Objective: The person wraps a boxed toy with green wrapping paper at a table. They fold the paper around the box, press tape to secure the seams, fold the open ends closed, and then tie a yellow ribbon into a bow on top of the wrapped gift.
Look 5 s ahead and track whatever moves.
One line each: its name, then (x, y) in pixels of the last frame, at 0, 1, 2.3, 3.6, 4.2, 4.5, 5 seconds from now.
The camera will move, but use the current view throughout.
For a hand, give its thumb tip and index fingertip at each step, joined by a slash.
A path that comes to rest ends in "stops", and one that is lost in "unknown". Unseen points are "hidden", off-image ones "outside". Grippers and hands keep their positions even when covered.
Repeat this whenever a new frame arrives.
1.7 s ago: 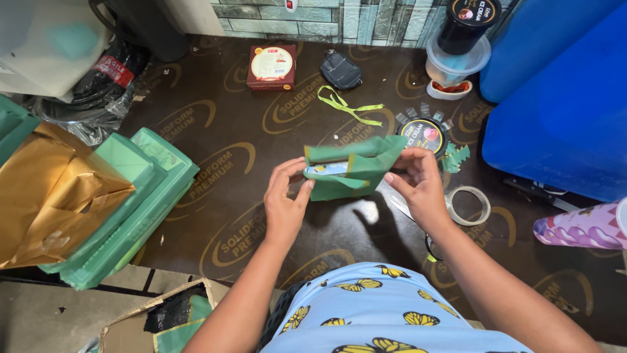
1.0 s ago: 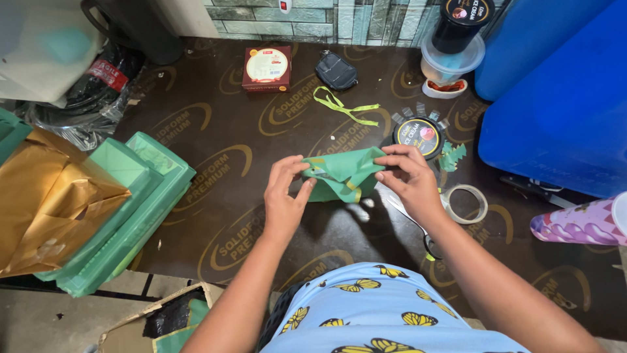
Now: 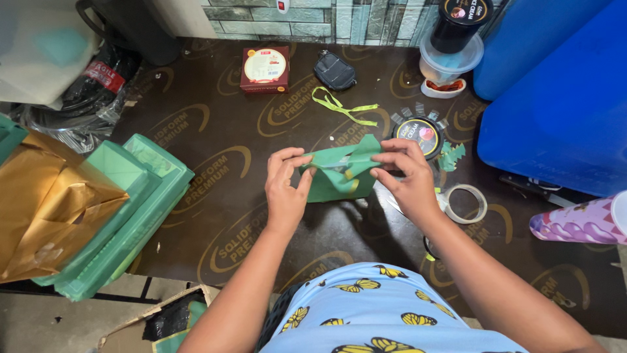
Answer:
box wrapped in green paper: (340, 174) (334, 171) (340, 176) (335, 178) (342, 190) (342, 185) (344, 185)
left hand: (311, 172)/(307, 160) (293, 139)/(294, 130) (317, 171)/(311, 158) (327, 178)/(317, 157) (332, 182)/(320, 172) (329, 183)/(307, 160) (319, 179)/(310, 179)
right hand: (373, 173)/(374, 158) (372, 181)/(367, 165) (370, 171)/(381, 169) (357, 173)/(365, 169) (361, 167)/(370, 163) (372, 171)/(377, 168) (371, 174)/(376, 176)

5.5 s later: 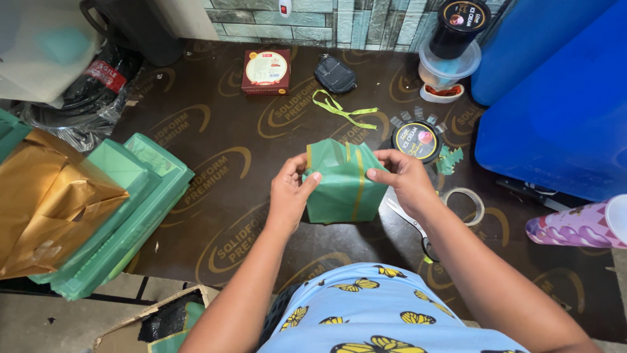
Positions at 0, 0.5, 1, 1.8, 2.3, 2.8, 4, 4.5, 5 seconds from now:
left hand: (319, 177)/(314, 158) (318, 177)/(315, 175) (318, 175)/(303, 154) (320, 180)/(305, 156) (316, 179)/(310, 167) (321, 178)/(316, 171) (321, 173)/(323, 169) stops
right hand: (370, 175)/(370, 158) (369, 180)/(370, 163) (373, 179)/(378, 157) (349, 150)/(344, 135) (333, 158)/(324, 159) (387, 159)/(386, 151) (371, 183)/(368, 166) (380, 191)/(357, 177) (385, 190)/(360, 180)

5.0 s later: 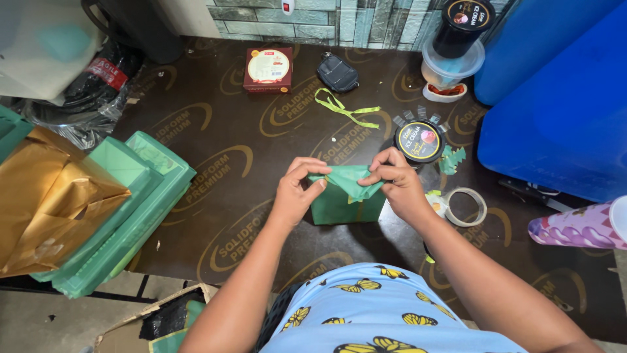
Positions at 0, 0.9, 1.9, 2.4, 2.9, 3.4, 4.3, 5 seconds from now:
box wrapped in green paper: (348, 196) (351, 196) (353, 210) (359, 206) (354, 190) (354, 192) (349, 183) (348, 192)
small piece of clear tape: hidden hidden hidden hidden (431, 126) (429, 131) (342, 192) hidden
left hand: (325, 184)/(328, 172) (324, 184)/(327, 177) (343, 185)/(326, 168) (357, 191)/(346, 182) (333, 179)/(332, 181) (332, 185)/(331, 186) (337, 188)/(326, 191) (335, 190)/(324, 197)
right hand: (386, 191)/(361, 181) (361, 186)/(371, 169) (362, 189)/(374, 157) (366, 190)/(375, 149) (436, 131)/(439, 131) (433, 127)/(434, 128) (347, 193)/(350, 188) (356, 189)/(374, 176)

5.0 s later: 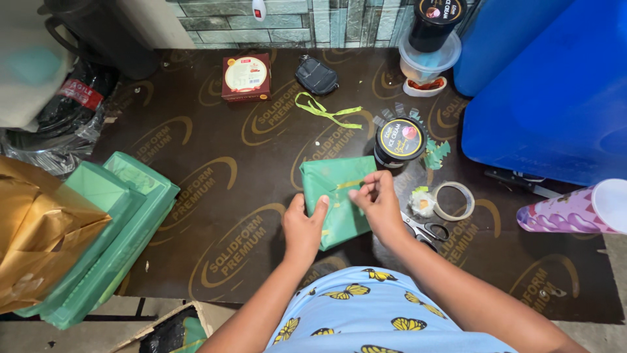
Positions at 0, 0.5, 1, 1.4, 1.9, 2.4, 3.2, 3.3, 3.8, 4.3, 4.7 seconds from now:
box wrapped in green paper: (339, 200) (340, 197) (335, 195) (323, 186) (323, 194) stops
yellow ribbon strip: (332, 118) (332, 118) (332, 118) (332, 118) (332, 118) (332, 118) (320, 162) (330, 170) (358, 211) (393, 239) (391, 233)
left hand: (326, 197)/(316, 205) (320, 190)/(312, 199) (307, 189)/(306, 187) (268, 179)/(285, 184) (287, 209)/(284, 200) (288, 168)/(287, 161) (319, 163)/(322, 152) (324, 173)/(327, 170) (333, 203)/(340, 204) (380, 229)/(379, 230) (381, 230)/(390, 227)
right hand: (347, 195)/(364, 179) (380, 163)/(385, 158) (366, 186)/(368, 163) (359, 207)/(351, 185) (348, 229)/(346, 213) (334, 150)/(337, 133) (330, 167)/(328, 159) (341, 171)/(340, 164) (371, 218)/(368, 214) (414, 234)/(406, 226) (413, 231)/(405, 228)

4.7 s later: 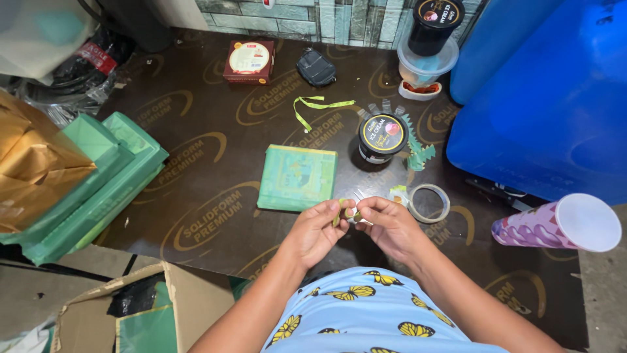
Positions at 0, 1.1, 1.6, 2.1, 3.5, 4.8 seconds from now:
yellow ribbon strip: (346, 211) (317, 201) (318, 201) (322, 199) (326, 211) (328, 205)
left hand: (335, 206)/(345, 204) (310, 188)/(301, 187) (309, 191)/(301, 189) (317, 199)/(312, 191) (321, 205)/(322, 203) (321, 206)/(318, 204)
right hand: (366, 209)/(359, 207) (328, 215)/(326, 203) (337, 203)/(331, 196) (326, 200)/(328, 195) (332, 203)/(332, 203) (326, 213)/(329, 206)

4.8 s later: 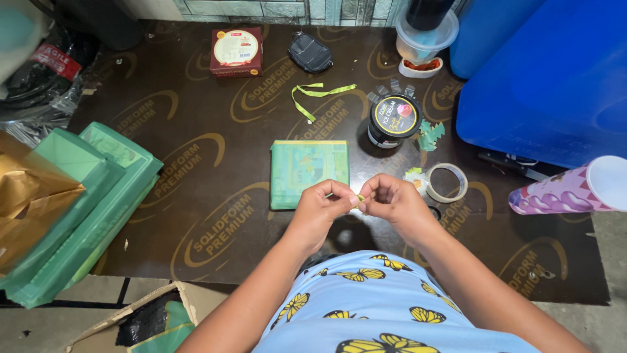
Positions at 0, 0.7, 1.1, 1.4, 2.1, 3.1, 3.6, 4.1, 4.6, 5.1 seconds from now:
left hand: (354, 201)/(350, 198) (350, 200)/(346, 196) (343, 196)/(341, 198) (346, 202)/(339, 198) (349, 199)/(352, 188) (353, 195)/(353, 192) (355, 194)/(353, 191) (356, 195)/(356, 188) (350, 191)/(354, 187) (345, 184)/(348, 179)

